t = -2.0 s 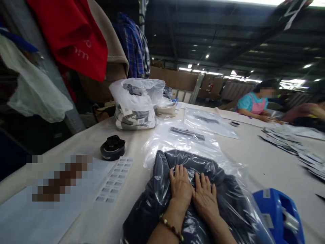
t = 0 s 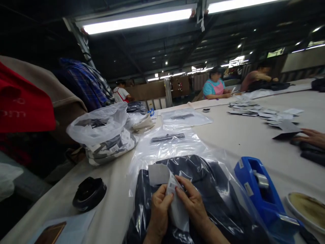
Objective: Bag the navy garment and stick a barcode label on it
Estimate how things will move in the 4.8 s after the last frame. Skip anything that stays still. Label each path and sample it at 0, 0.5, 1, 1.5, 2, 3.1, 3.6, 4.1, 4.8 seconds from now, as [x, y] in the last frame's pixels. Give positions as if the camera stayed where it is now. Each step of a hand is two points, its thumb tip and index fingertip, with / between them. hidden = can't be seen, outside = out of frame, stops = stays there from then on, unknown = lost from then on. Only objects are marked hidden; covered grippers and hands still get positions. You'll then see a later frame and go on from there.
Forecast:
white barcode label sheet: [173, 191] [172, 189] [171, 189] [172, 189] [170, 193] [171, 189] [125, 197] [117, 197] [120, 202]
small barcode sticker: hidden hidden hidden hidden hidden [177, 182] [189, 178] [184, 181] [173, 197]
left hand: [174, 193]/[175, 187] [176, 193]/[178, 193] [175, 193]/[177, 191] [176, 194]/[177, 194] [166, 185]/[169, 182] [166, 185]/[168, 181] [115, 186]/[114, 180] [105, 199]/[110, 197] [173, 185]/[169, 197]
right hand: [178, 188]/[174, 179] [175, 192]/[171, 183] [177, 189]/[172, 185] [179, 185]/[174, 184] [176, 191]/[171, 188] [182, 185]/[179, 181] [191, 181]/[191, 177] [186, 181]/[182, 178] [182, 196]/[182, 188]

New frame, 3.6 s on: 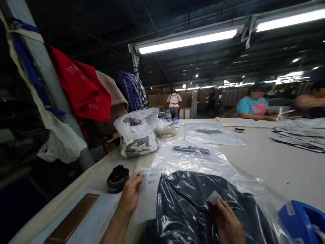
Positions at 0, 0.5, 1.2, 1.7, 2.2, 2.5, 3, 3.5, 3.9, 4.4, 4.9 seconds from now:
white barcode label sheet: [148, 193] [137, 192] [140, 196] stops
small barcode sticker: [213, 199] [208, 200] [198, 210] [187, 193] [203, 193] [202, 197] [202, 203] [205, 206] [207, 208] [208, 210] [209, 212]
left hand: [144, 180]/[142, 175] [130, 188]/[132, 189] [200, 198]/[192, 210] [188, 189]/[181, 197] [206, 192]/[201, 191] [205, 195]/[200, 196] [205, 200]/[201, 202] [208, 204]/[204, 205] [210, 207]/[206, 206] [210, 209]/[206, 207] [211, 212]/[206, 209]
right hand: [216, 202]/[216, 199] [210, 201]/[205, 196] [209, 213]/[209, 205] [201, 217]/[198, 210] outside/[178, 231] [191, 241]/[191, 239] outside/[185, 235] outside/[187, 237] outside/[187, 237] outside/[185, 238] outside/[184, 234]

